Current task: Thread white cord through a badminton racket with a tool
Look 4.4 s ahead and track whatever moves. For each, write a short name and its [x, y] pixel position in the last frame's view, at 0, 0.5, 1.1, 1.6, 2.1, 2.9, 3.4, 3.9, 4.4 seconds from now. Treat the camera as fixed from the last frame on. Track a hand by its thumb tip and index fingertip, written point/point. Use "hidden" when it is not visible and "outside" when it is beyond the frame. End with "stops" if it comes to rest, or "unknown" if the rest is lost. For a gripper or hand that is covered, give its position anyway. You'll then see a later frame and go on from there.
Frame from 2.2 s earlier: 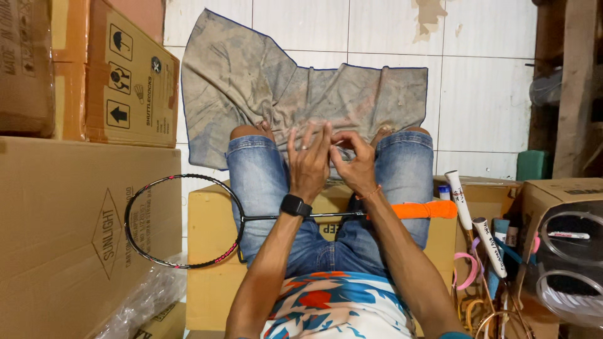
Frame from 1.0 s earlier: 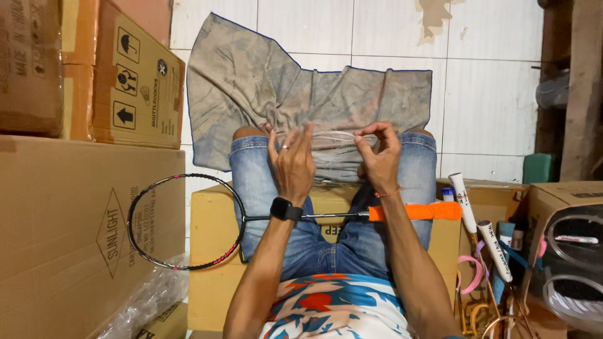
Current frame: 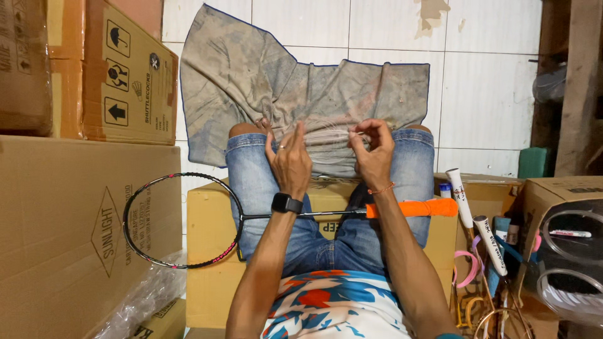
coil of white racket string: [330, 143] [338, 148] [332, 140] [333, 146] [331, 138] [323, 134] [334, 142] [353, 149] [336, 135]
left hand: [300, 141]/[300, 123] [330, 154]/[340, 125] [317, 145]/[311, 118] [329, 146]/[336, 134] [304, 143]/[304, 119] [311, 135]/[320, 121] [332, 142]/[338, 134] [345, 154]/[353, 137] [333, 138]/[337, 104]
right hand: [353, 134]/[361, 127] [335, 143]/[339, 134] [350, 136]/[357, 132] [337, 142]/[343, 135] [354, 134]/[360, 128] [330, 129]/[334, 119] [338, 135]/[344, 126] [355, 148]/[364, 146] [339, 130]/[348, 119]

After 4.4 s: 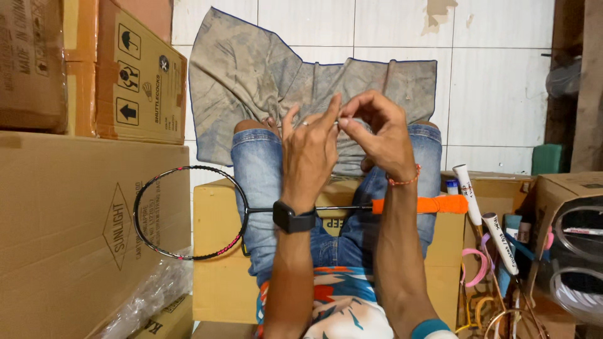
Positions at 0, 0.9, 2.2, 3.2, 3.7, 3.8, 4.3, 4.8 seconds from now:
coil of white racket string: [338, 126] [343, 140] [337, 156] [350, 155] [337, 159] [336, 155] [357, 141] [220, 71]
left hand: [335, 130]/[338, 96] [336, 145]/[342, 120] [348, 164]/[347, 160] [352, 147]/[351, 160] [360, 187]/[357, 154] [359, 191]/[353, 165] [326, 123]/[327, 158] [134, 62]/[155, 89]
right hand: [341, 122]/[349, 111] [351, 134]/[364, 131] [353, 148]/[365, 145] [360, 154]/[370, 150] [355, 154]/[365, 149] [353, 154]/[365, 147] [397, 140]/[393, 86] [350, 163]/[343, 156]

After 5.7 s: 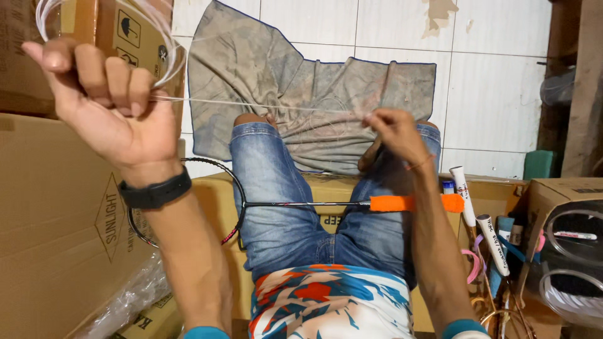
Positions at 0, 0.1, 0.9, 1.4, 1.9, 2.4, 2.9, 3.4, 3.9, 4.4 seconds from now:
coil of white racket string: [118, 42] [110, 47] [90, 49] [305, 108] [177, 78] [139, 67] [194, 84] [268, 94] [154, 87] [256, 105]
left hand: [32, 61]/[63, 69] [41, 76]/[55, 77] outside/[29, 58] [231, 71]/[243, 134] [119, 55]/[170, 71] [30, 60]/[93, 97] [88, 65]/[135, 108] [211, 64]/[230, 103] [71, 87]/[97, 101] [192, 75]/[209, 109]
right hand: [366, 119]/[361, 126] [393, 108]/[394, 110] [509, 76]/[494, 87] [325, 120]/[316, 66] [470, 68]/[459, 79] [439, 84]/[440, 67] [396, 70]/[388, 77] [336, 107]/[328, 58] [471, 93]/[455, 98] [308, 135]/[287, 120]

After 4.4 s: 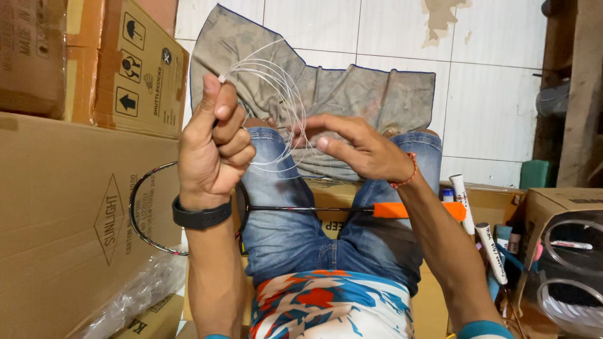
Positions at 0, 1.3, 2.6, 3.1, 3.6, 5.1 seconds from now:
coil of white racket string: [268, 111] [111, 138] [91, 83] [256, 99] [151, 86] [151, 83]
left hand: [206, 81]/[222, 114] [4, 145]/[8, 161] [0, 108]/[31, 112] [179, 85]/[213, 121] [45, 102]/[90, 117] [48, 85]/[85, 104]
right hand: [318, 142]/[297, 127] [319, 158]/[300, 131] [491, 103]/[472, 108] [309, 121]/[302, 70] [427, 94]/[426, 96] [407, 113]/[402, 104]

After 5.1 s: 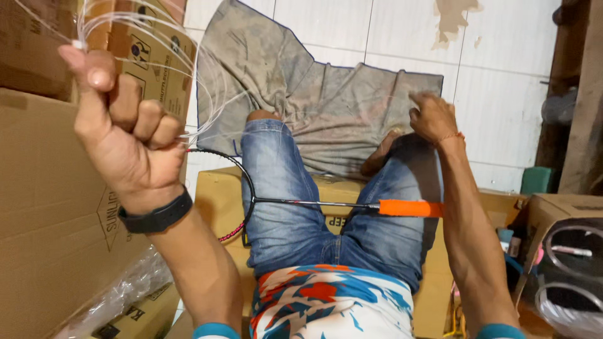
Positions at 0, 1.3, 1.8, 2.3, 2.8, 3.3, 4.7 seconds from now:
coil of white racket string: [162, 71] [185, 71] [239, 82] [287, 91] [254, 88] [213, 88] [146, 49]
left hand: [65, 66]/[102, 87] [82, 66]/[126, 90] [158, 66]/[189, 95] [223, 62]/[248, 97] [175, 67]/[204, 92] [136, 70]/[162, 92] [68, 60]/[112, 70]
right hand: [415, 112]/[410, 102] [422, 88]/[424, 98] [367, 91]/[359, 100] [334, 130]/[323, 112] [407, 97]/[398, 63] [449, 62]/[439, 70] [521, 85]/[515, 93]

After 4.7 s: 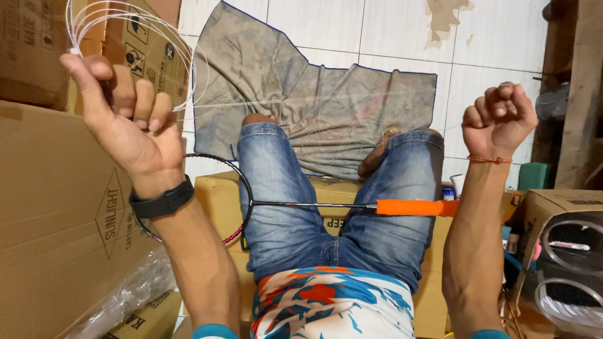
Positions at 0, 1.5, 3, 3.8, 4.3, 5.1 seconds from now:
coil of white racket string: [141, 57] [349, 138] [320, 110] [339, 125] [339, 143] [350, 136]
left hand: [64, 68]/[108, 77] [348, 119]/[350, 146] [247, 98]/[251, 105] [330, 116]/[338, 105] [299, 121]/[296, 93] [317, 134]/[325, 131]
right hand: [512, 86]/[506, 94] [365, 112]/[358, 125] [374, 107]/[366, 115] [339, 107]/[335, 117] [363, 142]/[359, 149] [375, 138]/[370, 141]

